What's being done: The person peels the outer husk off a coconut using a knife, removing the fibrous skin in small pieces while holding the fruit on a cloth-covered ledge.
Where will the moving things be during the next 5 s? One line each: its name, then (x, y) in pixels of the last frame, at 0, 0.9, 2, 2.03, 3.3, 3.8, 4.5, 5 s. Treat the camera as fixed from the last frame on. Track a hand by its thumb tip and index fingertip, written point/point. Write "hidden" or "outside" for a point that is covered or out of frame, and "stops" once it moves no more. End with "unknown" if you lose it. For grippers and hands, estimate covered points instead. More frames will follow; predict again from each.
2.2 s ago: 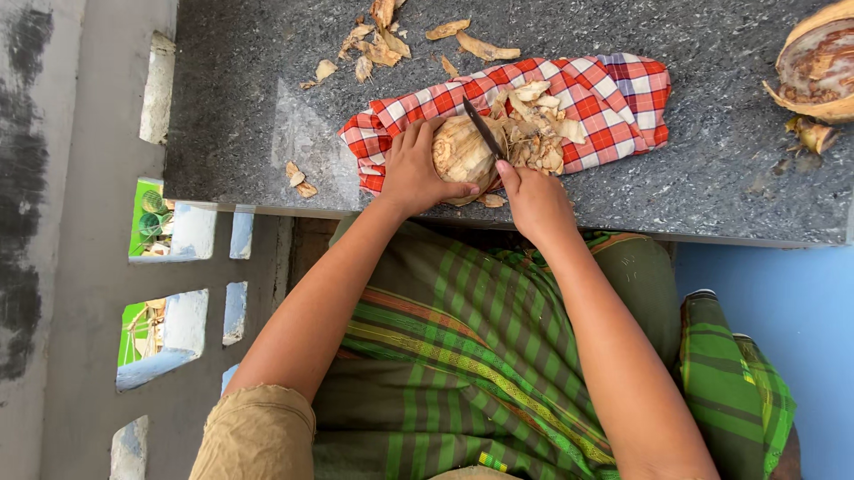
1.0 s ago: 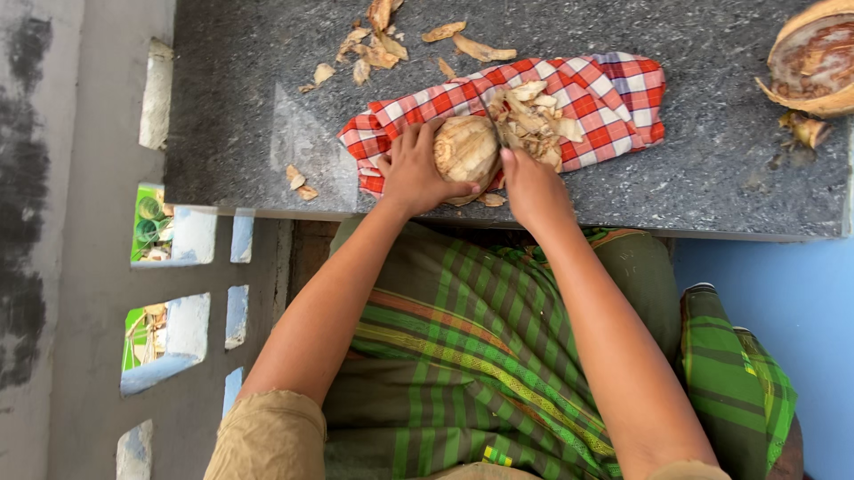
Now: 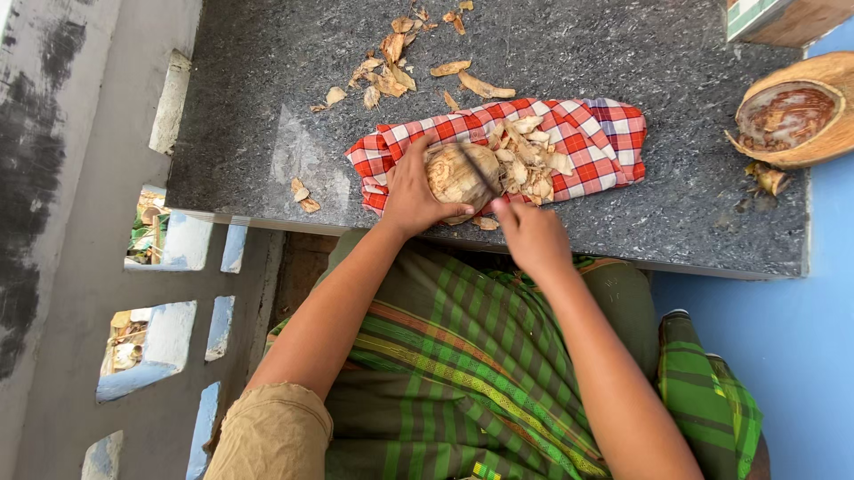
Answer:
dark-bladed knife: (488, 185) (462, 206) (468, 188) (467, 187) (484, 156) (518, 170) (471, 207) (446, 172)
right hand: (496, 203)/(505, 227) (464, 222)/(492, 232) (473, 208)/(497, 224) (472, 205)/(496, 222) (493, 169)/(510, 197) (527, 161)/(509, 174) (478, 231)/(495, 229) (453, 196)/(473, 202)

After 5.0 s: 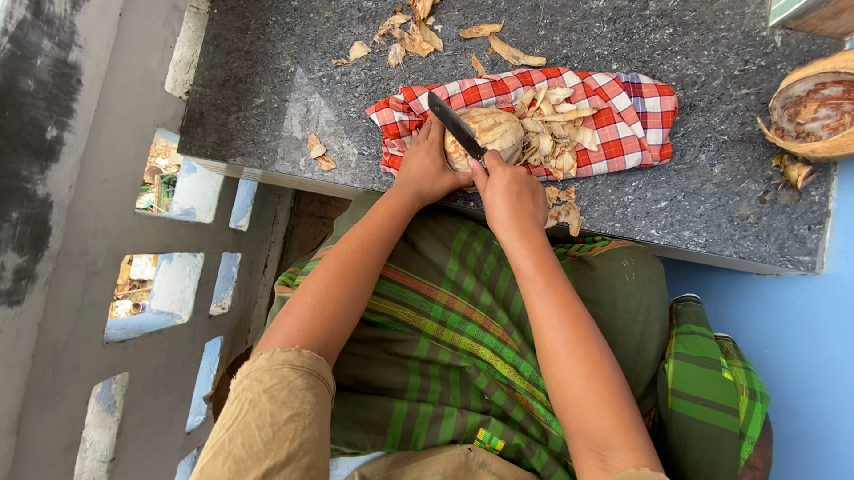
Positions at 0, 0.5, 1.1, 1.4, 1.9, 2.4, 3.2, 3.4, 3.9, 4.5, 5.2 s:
pale husked coconut: (488, 139) (488, 139) (488, 144) (489, 145) (479, 155) (481, 150) (481, 148) (479, 147) (485, 144) (481, 145) (480, 153)
dark-bladed knife: (467, 140) (479, 146) (485, 141) (495, 148) (507, 147) (512, 129) (549, 152) (505, 151) (490, 165) (477, 136) (497, 132)
left hand: (477, 174)/(443, 107) (485, 179)/(441, 109) (490, 183)/(442, 112) stops
right hand: (472, 166)/(492, 174) (484, 170)/(505, 184) (491, 163)/(512, 177) (504, 170)/(522, 185) (514, 164)/(526, 182) (522, 141)/(525, 163) (556, 146)/(536, 169) (513, 171)/(520, 185) (498, 184)/(519, 196) (485, 152)/(505, 169) (507, 143)/(526, 170)

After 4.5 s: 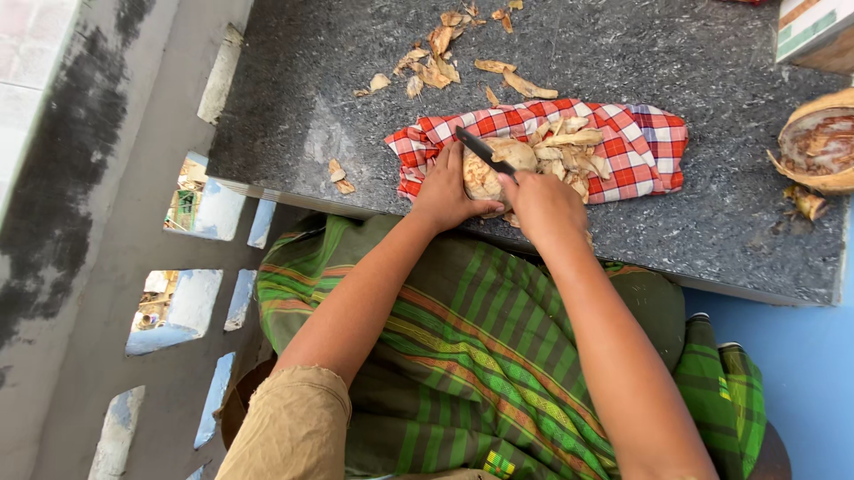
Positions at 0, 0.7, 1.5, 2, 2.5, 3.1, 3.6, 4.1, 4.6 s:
dark-bladed knife: (494, 160) (512, 155) (513, 184) (493, 150) (502, 161) (482, 145) (498, 142) (537, 151) (542, 161)
right hand: (502, 175)/(521, 191) (523, 166)/(541, 193) (526, 204)/(540, 210) (497, 165)/(517, 179) (507, 181)/(528, 201) (491, 160)/(515, 179) (511, 155)/(529, 176) (542, 151)/(552, 185) (542, 184)/(551, 175)

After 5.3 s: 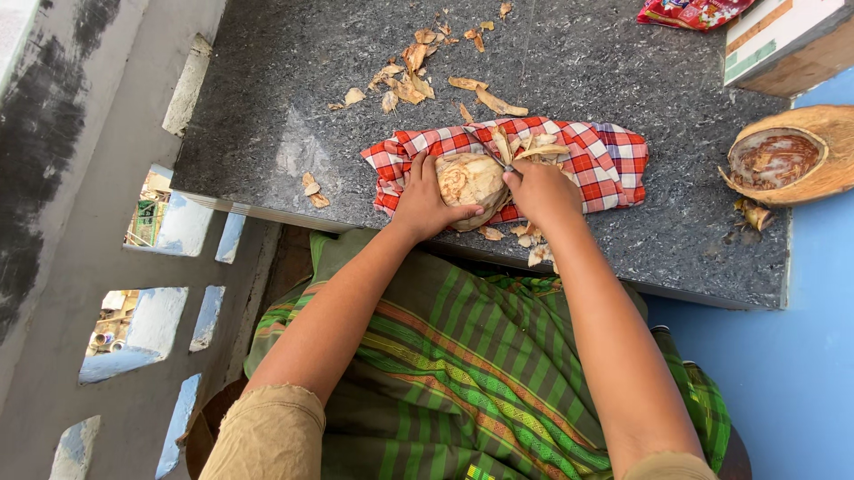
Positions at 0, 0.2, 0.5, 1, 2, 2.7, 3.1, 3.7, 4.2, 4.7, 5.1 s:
dark-bladed knife: (503, 164) (518, 175) (529, 193) (526, 192) (539, 180) (482, 200) (472, 203) (484, 190) (485, 198) (496, 171) (485, 190)
left hand: (480, 213)/(429, 154) (480, 213)/(430, 155) (479, 216)/(431, 159) (474, 227)/(448, 152) (457, 228)/(450, 152) (469, 225)/(445, 146) (461, 224)/(446, 148) (462, 227)/(446, 151) (465, 226)/(446, 150) stops
right hand: (509, 174)/(515, 169) (524, 185)/(531, 175) (533, 210)/(540, 202) (528, 209)/(535, 199) (537, 194)/(544, 185) (487, 232)/(493, 222) (476, 234)/(482, 230) (485, 218)/(487, 220) (495, 219)/(495, 223) (502, 188)/(507, 212) (494, 208)/(504, 228)

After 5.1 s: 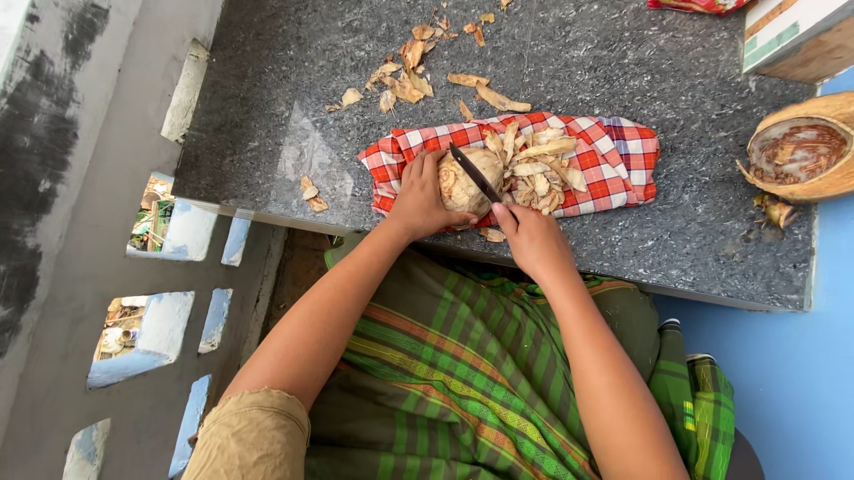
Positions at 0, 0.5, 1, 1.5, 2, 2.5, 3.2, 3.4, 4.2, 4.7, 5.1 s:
dark-bladed knife: (486, 188) (494, 173) (516, 185) (482, 177) (494, 172) (490, 167) (479, 201) (492, 184) (473, 212) (429, 167) (457, 183)
left hand: (474, 223)/(440, 148) (474, 223)/(444, 149) (474, 221)/(443, 148) (470, 203)/(438, 138) (466, 204)/(438, 136) (463, 211)/(440, 144) (465, 212)/(440, 148) (463, 214)/(437, 148) (469, 202)/(401, 157) (462, 196)/(410, 155) (474, 203)/(411, 155)
right hand: (495, 207)/(507, 226) (505, 189)/(516, 211) (518, 171)/(512, 193) (486, 205)/(489, 214) (496, 197)/(493, 214) (494, 189)/(496, 200) (489, 226)/(498, 237) (494, 208)/(502, 217) (489, 234)/(501, 234) (439, 183)/(462, 188) (470, 203)/(494, 205)

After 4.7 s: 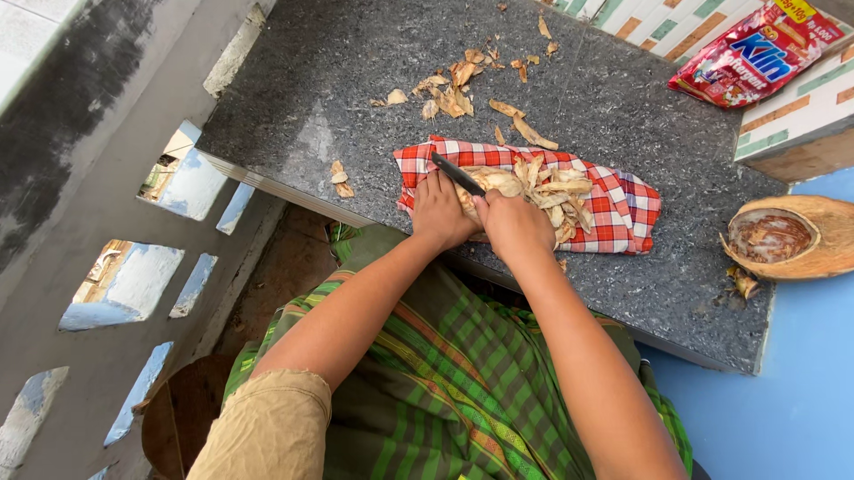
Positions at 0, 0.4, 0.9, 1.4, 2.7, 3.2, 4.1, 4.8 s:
pale husked coconut: (487, 192) (489, 194) (485, 199) (494, 206) (513, 209) (517, 201) (523, 221) (509, 200)
dark-bladed knife: (467, 183) (489, 202) (492, 198) (503, 193) (542, 216) (519, 211) (548, 216) (530, 204)
left hand: (484, 215)/(441, 168) (494, 223)/(442, 168) (500, 219)/(441, 168) (508, 234)/(454, 169) (511, 250)/(512, 172) (513, 231)/(491, 160) (519, 259)/(516, 196) (510, 235)/(496, 171)
right hand: (476, 199)/(492, 207) (499, 222)/(518, 229) (509, 215)/(522, 228) (518, 213)/(522, 232) (551, 212)/(537, 239) (525, 236)/(527, 249) (554, 220)/(541, 245) (532, 227)/(525, 240)

